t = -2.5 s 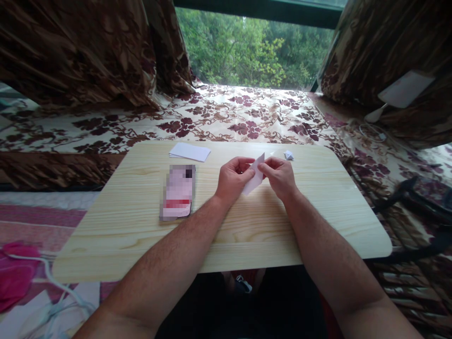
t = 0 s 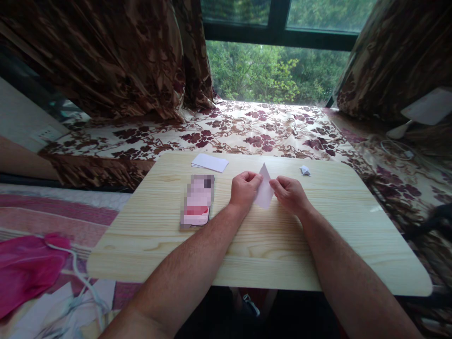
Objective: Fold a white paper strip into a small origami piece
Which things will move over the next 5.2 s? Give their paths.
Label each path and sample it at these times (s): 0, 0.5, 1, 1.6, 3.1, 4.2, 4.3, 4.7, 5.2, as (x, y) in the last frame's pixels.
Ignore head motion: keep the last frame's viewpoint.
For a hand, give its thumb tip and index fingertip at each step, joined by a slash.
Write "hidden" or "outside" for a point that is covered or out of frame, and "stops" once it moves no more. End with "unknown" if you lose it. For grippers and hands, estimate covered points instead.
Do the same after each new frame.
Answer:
left hand: (264, 175)/(260, 181) (264, 175)/(260, 180) (272, 184)/(268, 183) (271, 184)/(267, 183) (269, 177)/(263, 184) (271, 180)/(267, 186) (269, 179)/(267, 185) stops
right hand: (270, 180)/(279, 194) (273, 180)/(277, 190) (269, 186)/(272, 190) (272, 189)/(275, 193) (273, 188)/(275, 192) (276, 177)/(279, 179) (276, 179)/(275, 176) (274, 187)/(267, 180) (276, 185)/(268, 177)

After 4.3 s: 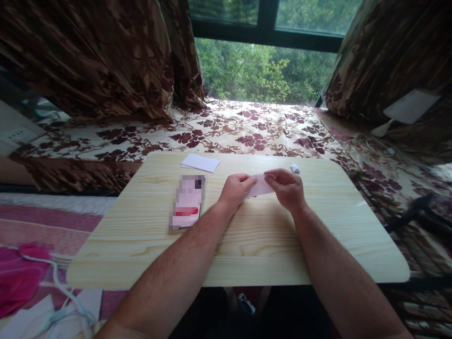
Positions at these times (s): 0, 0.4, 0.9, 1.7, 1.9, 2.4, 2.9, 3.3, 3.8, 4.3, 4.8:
left hand: (259, 178)/(257, 184) (256, 175)/(257, 181) (258, 175)/(254, 180) (258, 177)/(255, 180) (260, 177)/(256, 179) (260, 177)/(257, 173) (262, 179)/(257, 180) (259, 176)/(256, 173) (261, 176)/(255, 176) (264, 180)/(257, 183) (263, 181)/(257, 184)

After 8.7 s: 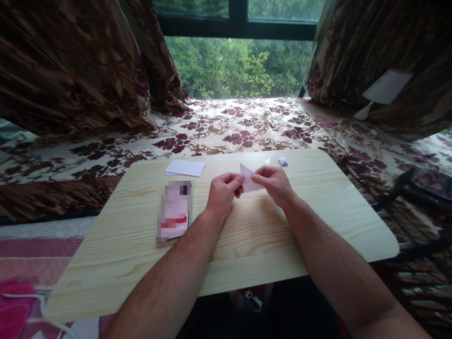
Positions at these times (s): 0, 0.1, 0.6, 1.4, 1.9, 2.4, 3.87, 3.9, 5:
white folded paper strip: (249, 179) (249, 179) (248, 179) (246, 180) (249, 176) (248, 177) (247, 176) (247, 176) (247, 188)
right hand: (251, 177)/(255, 180) (251, 177)/(255, 179) (250, 178)/(253, 180) (248, 179)/(251, 182) (252, 176)/(255, 178) (251, 176)/(254, 178) (249, 179)/(252, 181) (249, 179)/(252, 181) (247, 183)/(249, 188)

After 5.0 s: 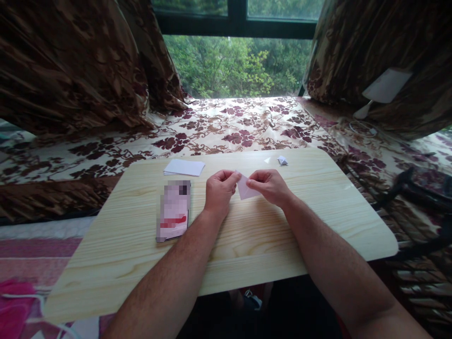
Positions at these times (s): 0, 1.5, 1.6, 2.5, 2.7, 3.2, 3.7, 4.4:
white folded paper strip: (246, 187) (249, 175) (246, 176) (241, 176) stops
right hand: (246, 183)/(248, 187) (250, 173)/(254, 177) (248, 176)/(253, 180) (247, 175)/(250, 177) (245, 177)/(251, 180) (246, 177)/(252, 182) (247, 177)/(252, 181) (246, 175)/(254, 173)

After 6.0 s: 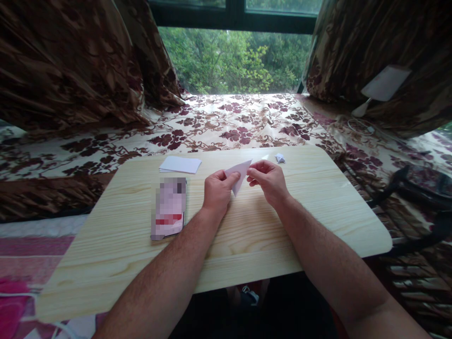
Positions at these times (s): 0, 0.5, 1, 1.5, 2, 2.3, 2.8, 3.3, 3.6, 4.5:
white folded paper strip: (239, 174) (240, 174) (240, 174) (241, 176) (243, 177) (243, 177) (243, 182) (246, 192) (248, 193) (252, 196)
left hand: (242, 173)/(239, 172) (242, 173)/(240, 173) (242, 173)/(240, 174) (246, 175)/(244, 175) (246, 176)/(245, 175) (245, 177)/(245, 176) (247, 181)/(245, 184) (250, 192)/(246, 195) (249, 194)/(247, 198) (249, 199)/(247, 201)
right hand: (247, 169)/(250, 170) (244, 171)/(250, 175) (244, 171)/(249, 175) (245, 170)/(249, 175) (251, 166)/(253, 170) (252, 163)/(250, 169) (248, 172)/(251, 177) (246, 183)/(249, 185) stops

